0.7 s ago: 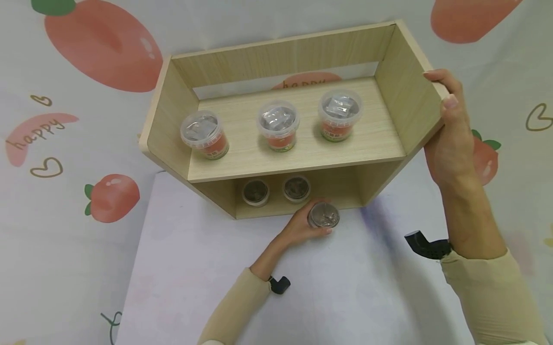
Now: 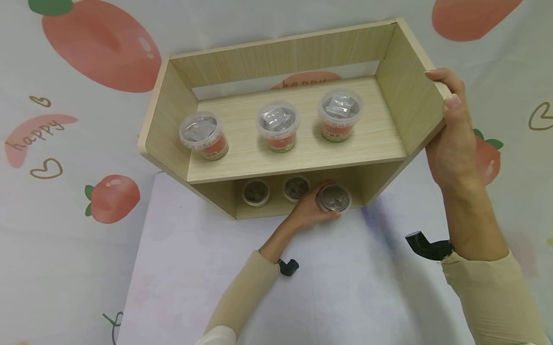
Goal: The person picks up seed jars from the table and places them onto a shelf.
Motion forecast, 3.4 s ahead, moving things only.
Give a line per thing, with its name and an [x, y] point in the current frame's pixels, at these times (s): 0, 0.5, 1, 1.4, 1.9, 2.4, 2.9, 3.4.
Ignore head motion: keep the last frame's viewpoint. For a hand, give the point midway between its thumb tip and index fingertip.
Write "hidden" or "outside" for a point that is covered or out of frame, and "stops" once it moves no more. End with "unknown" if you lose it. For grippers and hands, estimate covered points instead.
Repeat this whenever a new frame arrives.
clear seed jar with foil packet: [334, 199] [340, 191] [343, 184] stops
left hand: [336, 197] [342, 188] [341, 182] [341, 182] [341, 182] [338, 178] [335, 180] unknown
right hand: [434, 82] [434, 83] [434, 83] [434, 82] [434, 82] [435, 81] [445, 78] unknown

